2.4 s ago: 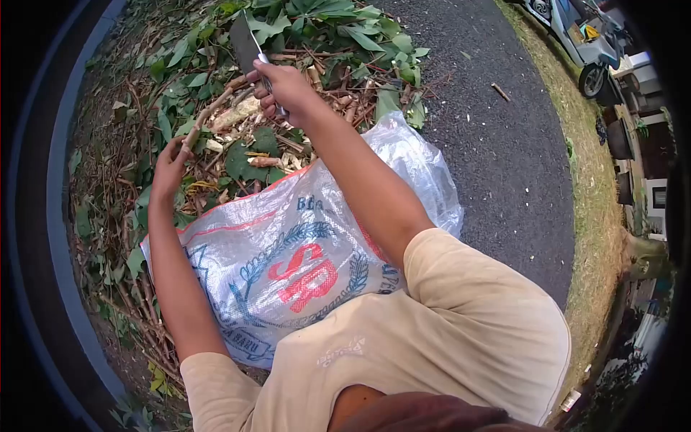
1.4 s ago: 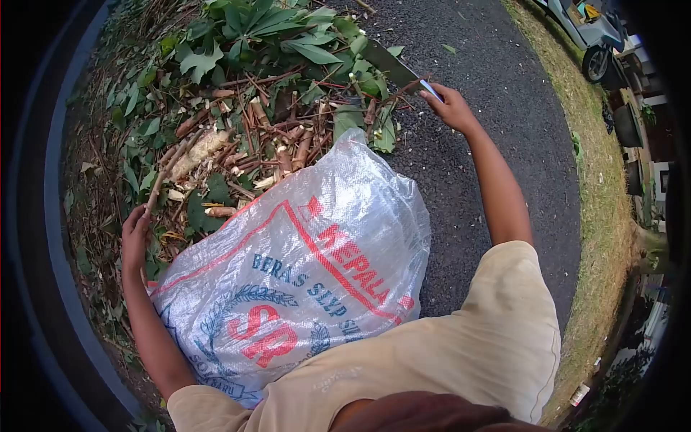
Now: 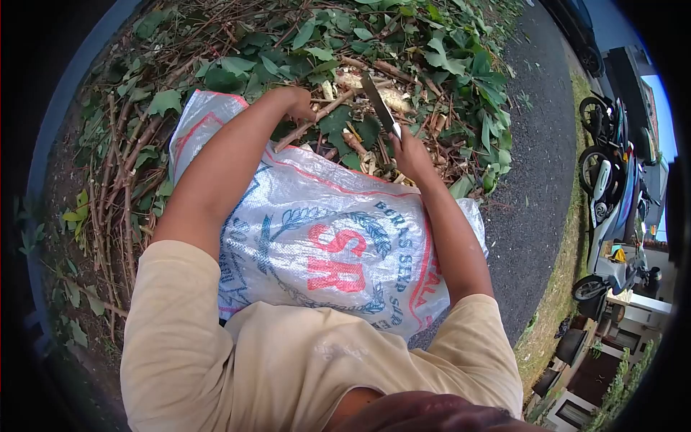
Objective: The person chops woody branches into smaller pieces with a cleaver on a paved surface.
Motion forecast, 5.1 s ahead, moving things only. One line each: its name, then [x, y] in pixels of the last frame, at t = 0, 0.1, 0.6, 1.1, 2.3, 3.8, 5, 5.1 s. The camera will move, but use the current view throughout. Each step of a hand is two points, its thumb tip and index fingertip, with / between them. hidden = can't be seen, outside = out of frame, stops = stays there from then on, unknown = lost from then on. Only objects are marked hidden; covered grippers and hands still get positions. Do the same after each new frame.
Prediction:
steel cleaver: [379, 106] [381, 105] [385, 103] [443, 38] [381, 88] [385, 88] [388, 70] [377, 82]
thick bare stick: [317, 117] [318, 118] [328, 99] [345, 90] [334, 90] [336, 89] [345, 85] [337, 91]
left hand: [312, 118]/[296, 112] [312, 126]/[301, 127] [309, 109]/[304, 115] [312, 99]/[301, 100] [311, 98]/[305, 97] [305, 100]/[304, 97] [318, 100]/[312, 100] [320, 103]/[309, 104]
right hand: [392, 135]/[398, 133] [395, 133]/[400, 129] [397, 128]/[402, 121] [422, 88]/[426, 89] [388, 105]/[382, 117] [403, 99]/[391, 112] [398, 97]/[394, 117] [388, 100]/[388, 119]

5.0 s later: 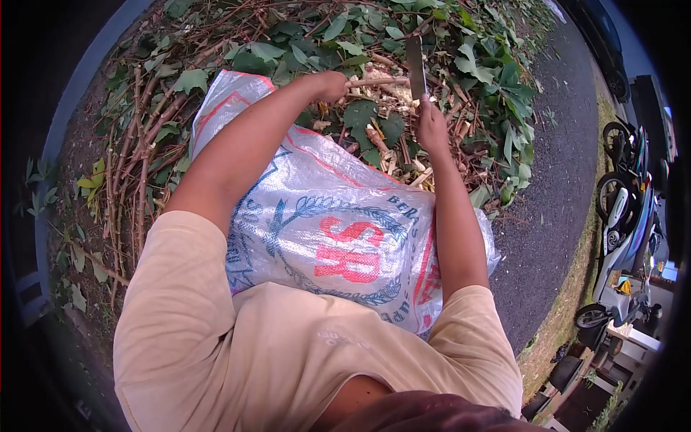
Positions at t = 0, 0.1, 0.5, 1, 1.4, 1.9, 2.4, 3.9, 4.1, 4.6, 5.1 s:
steel cleaver: [417, 71] [406, 82] [439, 42] [411, 84] [416, 67] [463, 48] [411, 83] [414, 60] [447, 48] [423, 57] [458, 36]
thick bare stick: [374, 82] [366, 88] [377, 86] [372, 88] [378, 90] [373, 88] [370, 87] [385, 78] [398, 82] [409, 58] [391, 83]
left hand: [346, 94]/[340, 94] [348, 97]/[336, 97] [357, 95]/[335, 97] [355, 93]/[336, 93] [359, 100]/[338, 97] [356, 98]/[335, 96] [357, 92]/[334, 94] [368, 83]/[363, 81] [370, 87]/[365, 85] [383, 67]/[381, 65] [366, 89]/[361, 88]
right hand: [425, 99]/[419, 118] [414, 101]/[414, 121] [445, 83]/[430, 96] [425, 97]/[415, 117] [422, 100]/[418, 116] [467, 83]/[446, 94] [427, 99]/[414, 119] [422, 89]/[415, 109] [443, 85]/[427, 100] [428, 85]/[425, 105] [458, 69]/[439, 78]

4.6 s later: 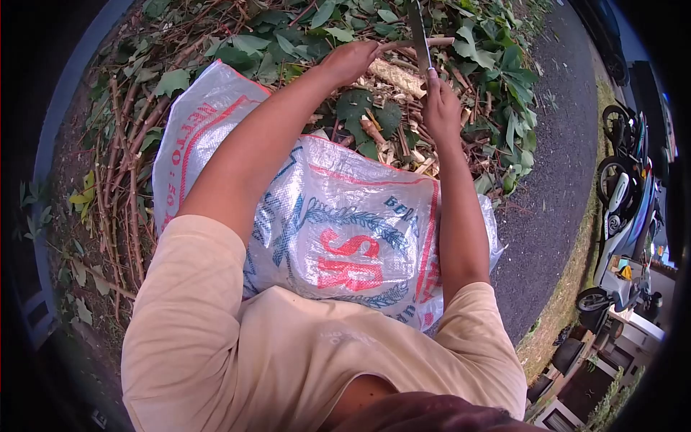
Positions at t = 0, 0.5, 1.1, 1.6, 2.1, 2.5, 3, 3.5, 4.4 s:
steel cleaver: [421, 43] [462, 21] [405, 68] [455, 31] [407, 65] [409, 56] [423, 54] [408, 56] [447, 33]
thick bare stick: [406, 44] [386, 71] [378, 67] [387, 73] [379, 68] [385, 78] [404, 71] [392, 72] [406, 83]
left hand: [377, 54]/[375, 51] [359, 78]/[354, 76] [355, 70]/[354, 66] [364, 78]/[358, 81] [362, 77]/[361, 76] [368, 79]/[368, 71] [376, 74]/[375, 66] [365, 71]/[364, 59] [278, 25]/[268, 33]
right hand: [428, 74]/[424, 95] [463, 59]/[441, 68] [419, 84]/[407, 101] [450, 65]/[432, 82] [420, 85]/[410, 110] [418, 85]/[409, 108] [429, 78]/[415, 99] [411, 83]/[402, 102] [445, 62]/[424, 80]

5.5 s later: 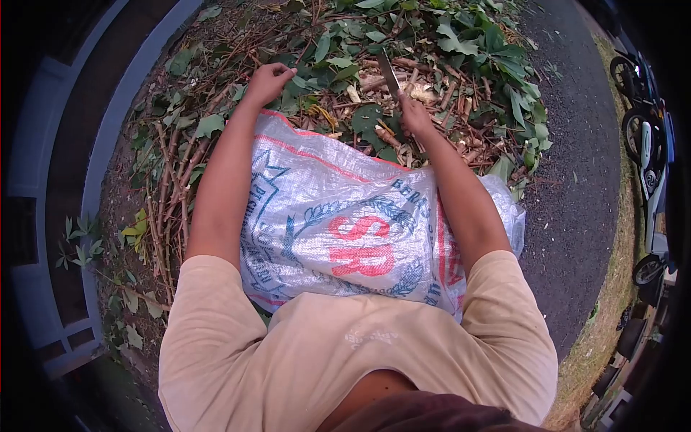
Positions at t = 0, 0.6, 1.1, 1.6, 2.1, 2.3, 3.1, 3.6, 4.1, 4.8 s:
steel cleaver: [390, 76] [392, 79] [392, 76] [397, 38] [401, 54] [409, 41] [401, 52] [397, 56] [348, 89] [376, 97]
thick bare stick: [378, 83] [378, 83] [378, 83] [390, 27] [398, 60] [410, 26] [394, 43] [390, 63] hidden hidden
right hand: [401, 91]/[398, 116] [395, 95]/[399, 107] [388, 96]/[385, 107] [392, 73]/[381, 86] [397, 82]/[392, 98] [399, 69]/[392, 80] [390, 86]/[385, 99] [391, 84]/[389, 103] [362, 107]/[362, 126] [396, 112]/[408, 131]

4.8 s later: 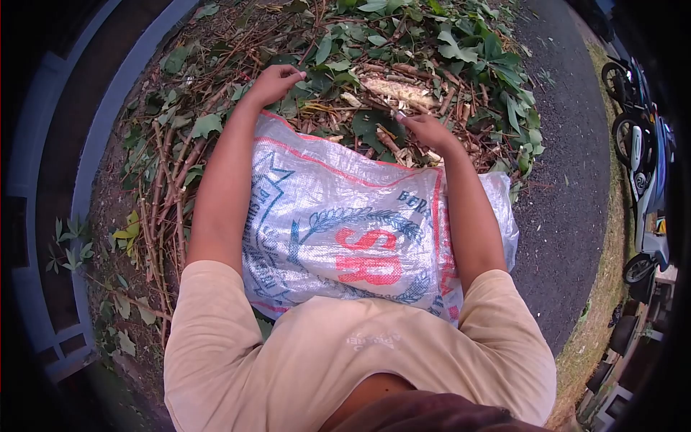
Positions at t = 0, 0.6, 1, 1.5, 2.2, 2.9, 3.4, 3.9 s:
steel cleaver: [380, 102] [390, 122] [388, 121] [395, 117] [386, 103] [384, 105] [386, 102] [388, 99]
thin branch with twigs: hidden hidden hidden [284, 47] [323, 24] outside outside outside
left hand: [306, 75]/[300, 81] [301, 75]/[298, 81] [300, 83]/[294, 90] [275, 84]/[265, 86] [320, 56]/[316, 58] [298, 19]/[291, 37] outside/[239, 17] outside/[211, 8]
right hand: [400, 117]/[409, 136] [407, 140]/[419, 155] [403, 142]/[415, 148] [411, 129]/[415, 151] [399, 123]/[403, 139] stops

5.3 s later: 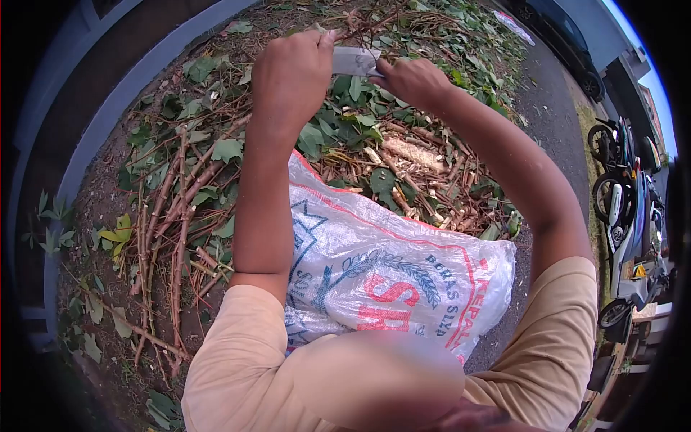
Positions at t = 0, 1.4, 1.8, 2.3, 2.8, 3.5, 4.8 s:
steel cleaver: [356, 62] [436, 170] [438, 155] [442, 157] [451, 152] [470, 151] [392, 144]
thin branch with twigs: [356, 29] [377, 98] [407, 86] [389, 32] outside outside [395, 78]
left hand: [335, 32]/[314, 54] [328, 142]/[326, 142] [405, 90]/[391, 85] [386, 23]/[371, 28] outside [385, 4]/[383, 22] [391, 92]/[384, 98]
right hand: [373, 78]/[393, 74] [444, 188]/[446, 200] [446, 176]/[444, 187] [447, 175]/[444, 190] [456, 173]/[450, 184] [471, 170]/[459, 179] [403, 171]/[401, 188]

